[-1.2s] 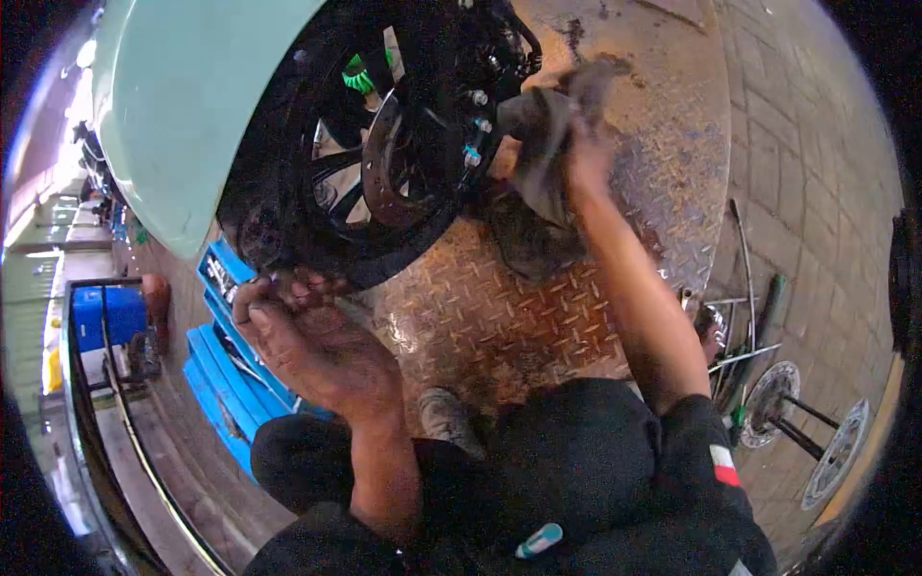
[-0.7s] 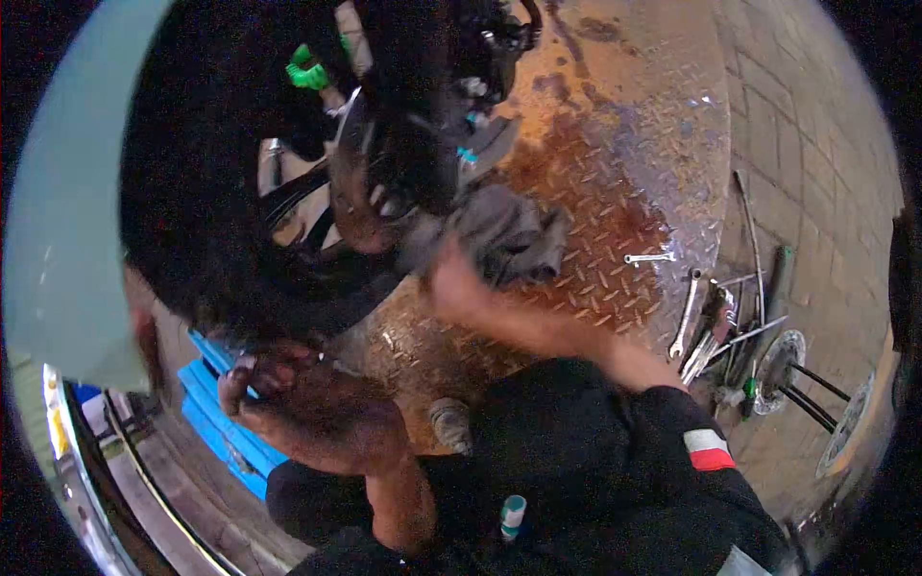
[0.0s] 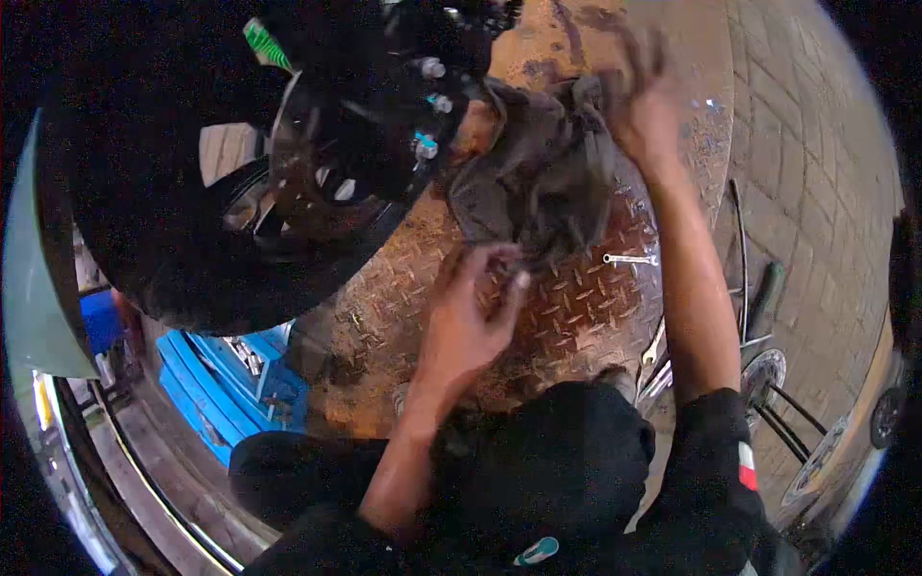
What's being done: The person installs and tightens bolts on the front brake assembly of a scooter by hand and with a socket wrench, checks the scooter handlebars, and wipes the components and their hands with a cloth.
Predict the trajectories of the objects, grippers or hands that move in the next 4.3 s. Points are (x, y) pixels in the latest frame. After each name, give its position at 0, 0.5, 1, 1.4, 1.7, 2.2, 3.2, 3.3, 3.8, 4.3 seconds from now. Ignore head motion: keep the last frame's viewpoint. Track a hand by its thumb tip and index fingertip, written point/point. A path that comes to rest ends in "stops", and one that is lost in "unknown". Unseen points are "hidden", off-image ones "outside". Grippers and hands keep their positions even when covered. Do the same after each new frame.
dark grey cloth: (536, 170) (521, 291) (502, 248) (561, 359) (576, 343) (571, 316) (592, 135) (587, 117) (505, 279) (437, 398)
left hand: (518, 273)/(503, 249) (459, 236)/(448, 218) (496, 213)/(483, 196) (630, 250)/(631, 240) (635, 257)/(630, 249) (707, 328)/(679, 311) (498, 209)/(503, 193) (442, 216)/(469, 187) (363, 274)/(378, 229) (308, 301)/(308, 250)
right hand: (602, 73)/(629, 34) (442, 277)/(422, 246) (473, 300)/(460, 267) (548, 398)/(529, 389) (561, 380)/(542, 364) (559, 356)/(552, 327) (568, 137)/(581, 108) (544, 116)/(558, 79) (417, 358)/(416, 346) (448, 413)/(422, 411)

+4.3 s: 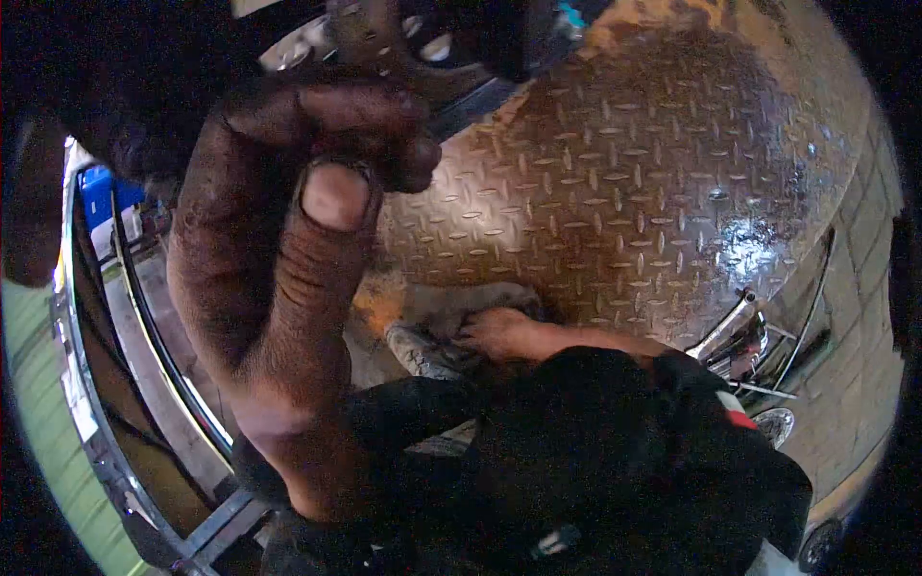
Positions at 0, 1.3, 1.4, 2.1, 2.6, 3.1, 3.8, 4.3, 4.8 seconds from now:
dark grey cloth: (468, 314) (764, 165) (793, 147) (584, 353) (600, 277) (374, 107) (315, 126) (491, 152) (490, 391)
left hand: (338, 191)/(367, 94) (841, 304)/(777, 131) (760, 421)/(729, 200) (633, 320)/(616, 254) (619, 254)/(610, 226) (439, 215)/(456, 212) (420, 207)/(436, 197) (407, 193)/(454, 172) (441, 350)/(570, 348)
right hand: (474, 334)/(449, 324) (771, 194)/(791, 174) (795, 149)/(826, 140) (595, 317)/(599, 288) (622, 274)/(647, 238) (376, 138)/(389, 77) (329, 146)/(370, 58) (472, 174)/(475, 137) (396, 306)/(507, 295)

